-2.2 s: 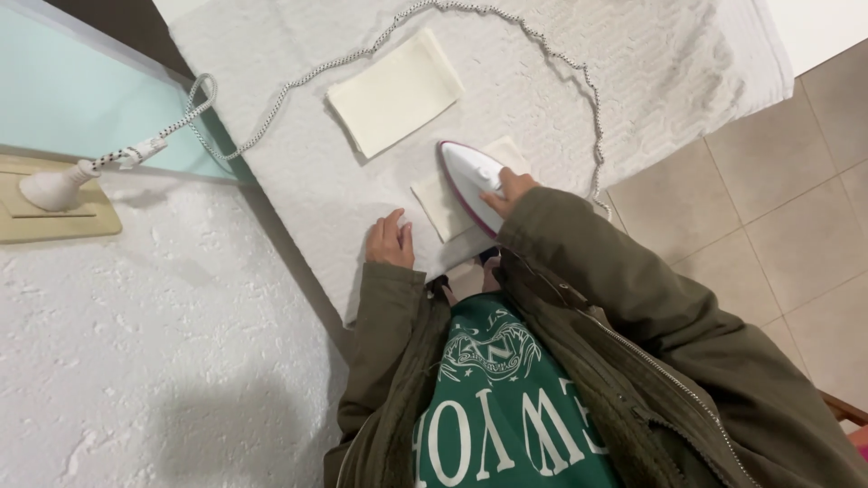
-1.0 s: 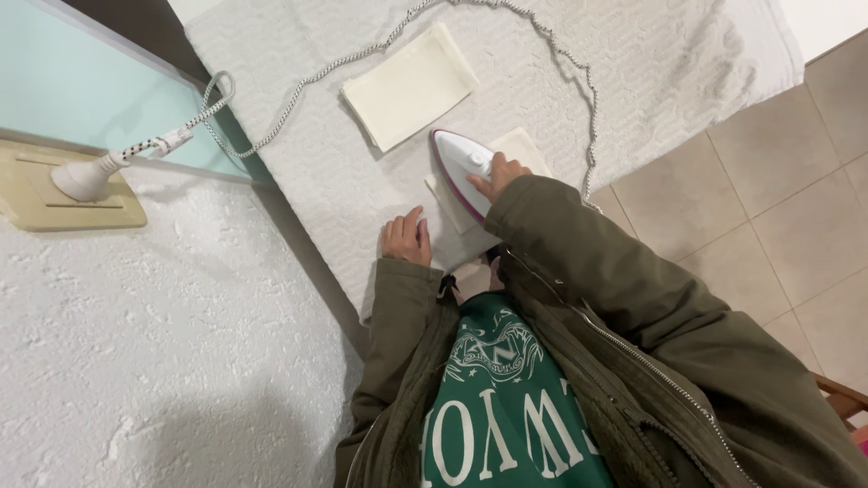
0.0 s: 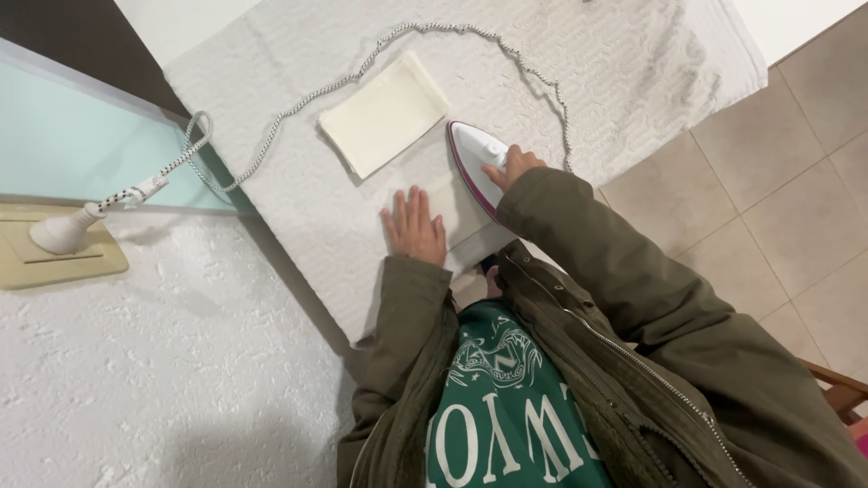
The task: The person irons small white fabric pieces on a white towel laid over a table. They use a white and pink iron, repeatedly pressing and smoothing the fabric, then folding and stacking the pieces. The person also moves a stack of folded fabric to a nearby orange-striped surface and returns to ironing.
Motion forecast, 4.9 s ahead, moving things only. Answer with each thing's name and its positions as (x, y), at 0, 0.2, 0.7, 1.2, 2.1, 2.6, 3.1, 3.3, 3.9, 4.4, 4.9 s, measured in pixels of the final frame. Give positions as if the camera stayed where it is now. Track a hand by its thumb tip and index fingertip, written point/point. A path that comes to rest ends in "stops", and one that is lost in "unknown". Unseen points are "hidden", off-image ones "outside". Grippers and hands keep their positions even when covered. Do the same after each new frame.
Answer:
white and pink iron: (483, 164) (477, 165) (476, 164) (494, 158) (494, 156) (487, 160) (430, 189) (424, 188) (486, 153) (531, 137) (531, 137)
small white fabric piece: (461, 203) (461, 203) (461, 203) (461, 203) (461, 203) (461, 203) (461, 203) (461, 203) (461, 203) (431, 222) (424, 194)
left hand: (440, 215)/(425, 186) (459, 209)/(444, 174) (462, 207)/(445, 172) (460, 208)/(444, 172) (461, 206)/(446, 170) (438, 201)/(423, 170) (376, 220)/(365, 193) (373, 220)/(361, 194) (394, 218)/(375, 194) (404, 221)/(392, 214) (409, 244)/(410, 236)
right hand: (485, 168)/(511, 162) (480, 171)/(505, 167) (478, 170)/(507, 163) (493, 159)/(522, 156) (496, 157)/(524, 155) (488, 161)/(510, 161) (433, 195)/(456, 185) (428, 194)/(451, 185) (492, 143)/(517, 133) (460, 174)/(441, 158) (491, 180)/(480, 179)

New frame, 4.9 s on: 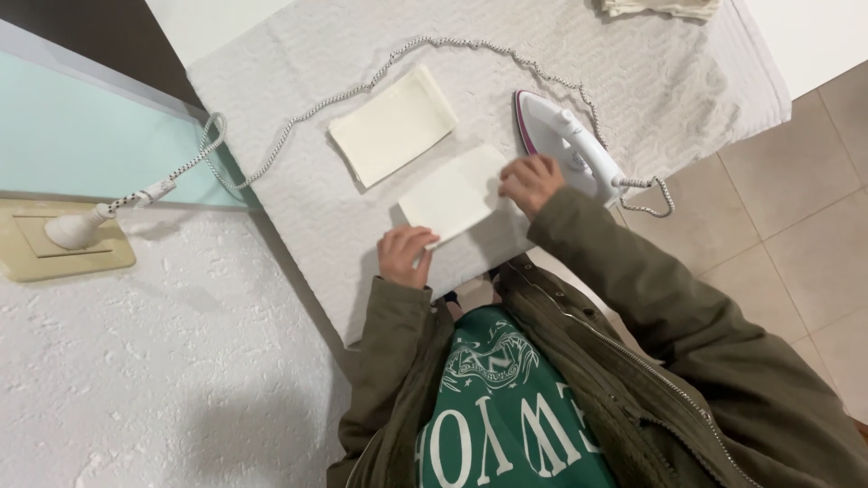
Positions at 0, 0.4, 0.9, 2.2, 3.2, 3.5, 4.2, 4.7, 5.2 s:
white and pink iron: (564, 146) (558, 143) (502, 171) (582, 196) stops
small white fabric piece: (454, 195) (467, 206) (467, 206) (452, 273) (396, 200) (393, 191) hidden hidden hidden
stack of white fabric pieces: (393, 126) (393, 126) (393, 126) (393, 126) (393, 126) (337, 165) (476, 166) outside outside
left hand: (431, 247)/(433, 239) (431, 253)/(432, 241) (406, 243)/(406, 231) (428, 255)/(417, 245) (368, 220)/(361, 217) (371, 214)/(343, 210) (408, 192)/(378, 186) unknown
right hand: (516, 187)/(505, 186) (566, 138)/(588, 124) (509, 182)/(532, 177) (441, 255)/(425, 228) (438, 181)/(441, 174) (434, 172)/(443, 163) (517, 266)/(523, 235) outside outside

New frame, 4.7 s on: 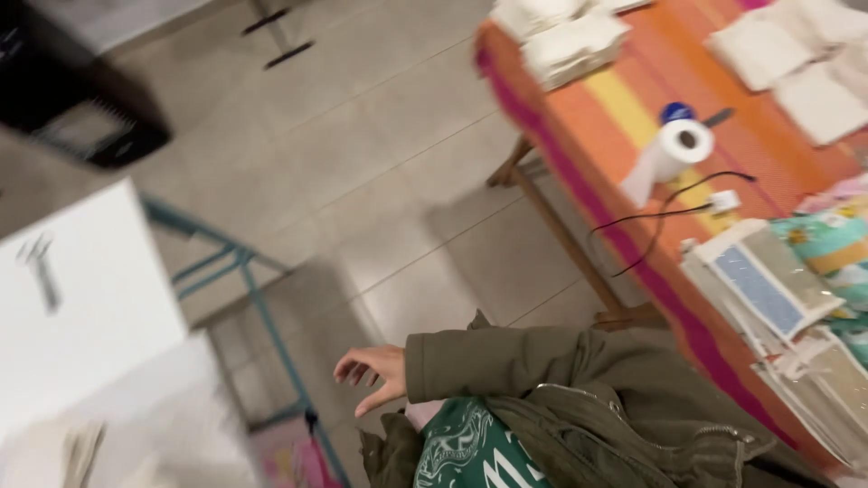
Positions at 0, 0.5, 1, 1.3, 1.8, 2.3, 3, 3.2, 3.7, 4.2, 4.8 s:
stack of white fabric pieces: outside (491, 125) outside (646, 17) (619, 46) outside outside outside hidden hidden hidden
right hand: (362, 413)/(338, 372) (504, 179)/(496, 171) outside (662, 14)/(665, 11) (644, 39)/(651, 35) outside (612, 35)/(613, 28) (598, 30)/(613, 3) outside (557, 121)/(580, 114) (317, 436)/(297, 427)

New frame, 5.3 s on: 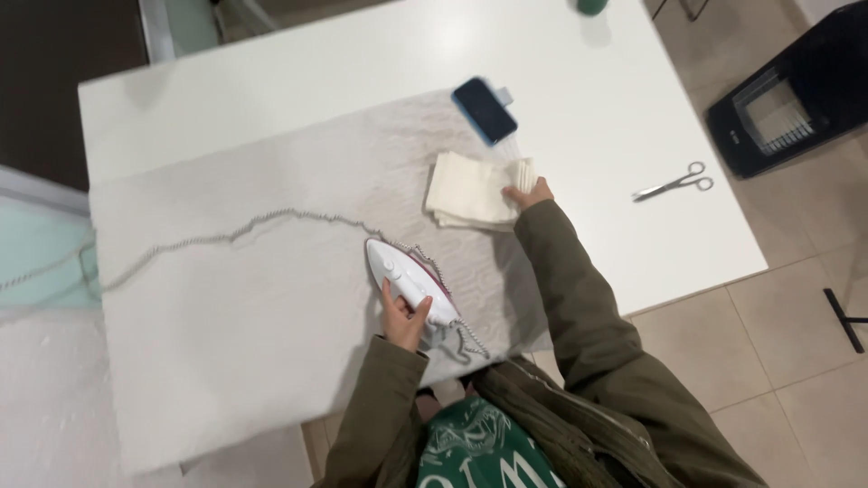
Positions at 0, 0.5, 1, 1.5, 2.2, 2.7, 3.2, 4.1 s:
white and pink iron: (411, 283) (437, 221) (438, 194) stops
stack of cream fabric pieces with folded ends: (479, 191) (544, 121) (243, 261) (126, 268) outside stops
small white fabric piece: hidden hidden hidden hidden hidden outside outside (120, 257)
left hand: (428, 299)/(386, 277) (457, 234)/(423, 214) (300, 275)/(307, 249) (213, 257)/(219, 246) (239, 252)/(220, 233) (218, 256)/(206, 236) (247, 255)/(242, 233) (308, 290)/(310, 258)
right hand: (505, 189)/(532, 180) (568, 149)/(587, 118) (364, 224)/(379, 183) (301, 183)/(291, 198) (611, 234)/(605, 248) (621, 234)/(606, 238) (380, 225)/(371, 220) (340, 249)/(335, 240)

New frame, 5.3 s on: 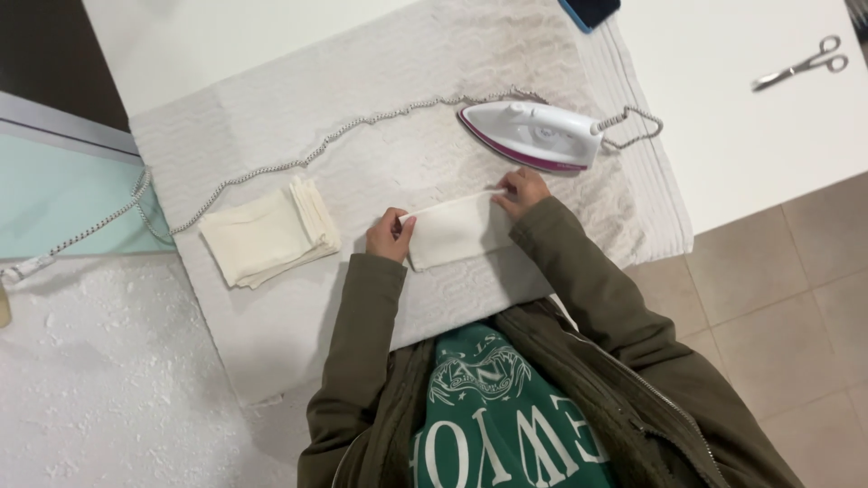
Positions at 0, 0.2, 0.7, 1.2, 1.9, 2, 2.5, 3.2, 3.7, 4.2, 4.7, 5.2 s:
white and pink iron: (532, 136) (532, 136) (514, 195) (499, 187) (442, 202) (439, 203) (429, 210) (447, 217) (456, 212) stops
small white fabric piece: (458, 229) (445, 219) (519, 178) stops
left hand: (414, 218)/(405, 217) (400, 219)/(389, 211) (430, 249)/(421, 224) (443, 246)/(424, 208) (378, 265)/(377, 253) (342, 277)/(340, 266) (295, 266)/(269, 254) (304, 250)/(284, 237) stops
right hand: (495, 199)/(502, 187) (513, 161)/(516, 142) (526, 194)/(546, 195) (509, 178)/(532, 180) (463, 199)/(486, 191) (464, 198)/(487, 191) (465, 199)/(487, 192) (466, 194)/(488, 190) (465, 190)/(487, 187) (465, 188)/(487, 185) (463, 185)/(486, 181) (463, 183)/(485, 179)

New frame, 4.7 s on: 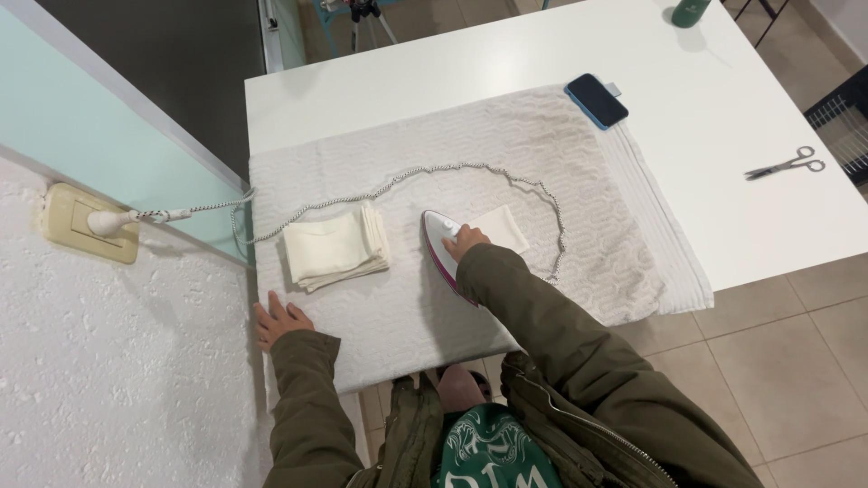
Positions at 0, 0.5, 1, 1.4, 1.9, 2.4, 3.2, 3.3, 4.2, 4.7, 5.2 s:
left hand: (291, 304)/(271, 291) (290, 303)/(270, 290) (288, 304)/(267, 290) (289, 303)/(269, 289) (290, 301)/(270, 287) (290, 300)/(271, 286) (292, 298)/(272, 284) (292, 298)/(272, 285) (289, 301)/(269, 287) (280, 299)/(258, 284) (350, 308)/(340, 290)

